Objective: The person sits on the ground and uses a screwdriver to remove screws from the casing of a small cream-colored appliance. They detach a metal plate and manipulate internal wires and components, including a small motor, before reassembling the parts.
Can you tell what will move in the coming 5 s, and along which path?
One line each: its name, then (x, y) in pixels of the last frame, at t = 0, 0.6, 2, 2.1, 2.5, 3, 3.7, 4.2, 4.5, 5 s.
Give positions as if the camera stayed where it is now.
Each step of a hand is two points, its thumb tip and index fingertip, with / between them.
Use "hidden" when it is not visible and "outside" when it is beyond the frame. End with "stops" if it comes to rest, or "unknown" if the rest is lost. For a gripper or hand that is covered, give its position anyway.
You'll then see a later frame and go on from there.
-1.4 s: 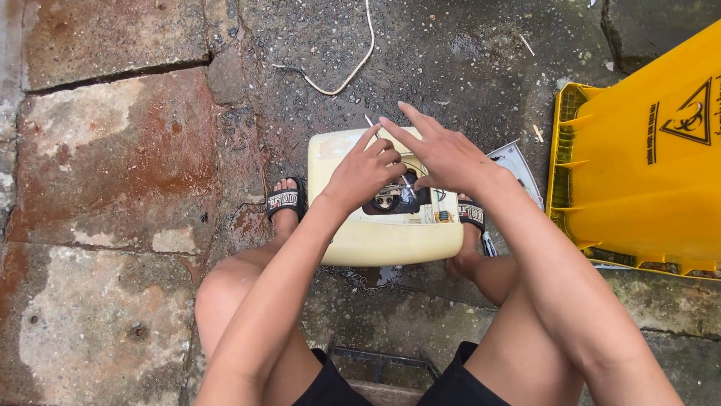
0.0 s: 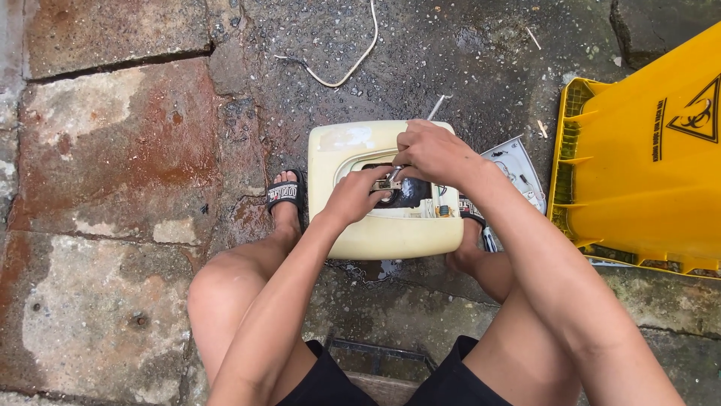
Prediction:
cream-colored appliance casing: (385, 191) (385, 191) (375, 189) (367, 185) (371, 190) (386, 189) stops
long silver metal wrench: (417, 139) (414, 139) (419, 152) (413, 155) (417, 154) (413, 127) (423, 128) (435, 139) (434, 147) (438, 155)
left hand: (386, 193)/(393, 170) (388, 176)/(390, 176) (379, 176)/(377, 184) (373, 175)/(367, 183) (377, 178)/(372, 185) (391, 176)/(386, 179) (386, 177)/(392, 173) (392, 178)/(389, 180) (388, 178)/(384, 183) (385, 177)/(388, 183)
right hand: (399, 180)/(403, 166) (403, 174)/(406, 164) (389, 177)/(411, 165) (378, 175)/(401, 166) (377, 183)/(401, 172) (389, 189)/(409, 157) (394, 180)/(414, 153) (400, 177)/(422, 161) (395, 181)/(417, 165) (396, 182)/(421, 170)

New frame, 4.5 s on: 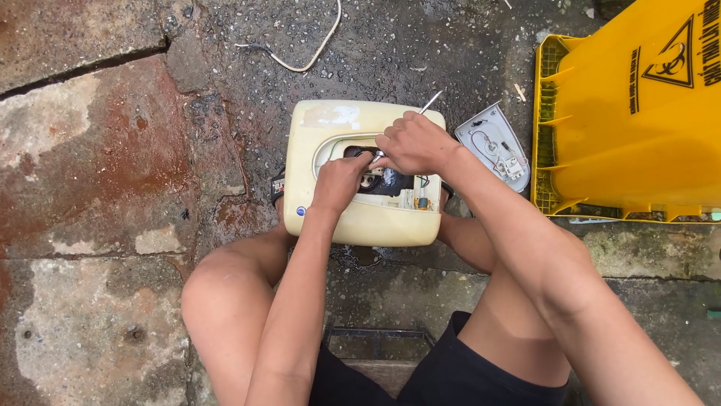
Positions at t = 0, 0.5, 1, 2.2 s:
long silver metal wrench: (408, 125) (413, 133) (416, 137) (395, 134)
right hand: (372, 165)/(393, 146) (373, 166)/(397, 151) (371, 164)/(397, 156) (380, 179)/(380, 154)

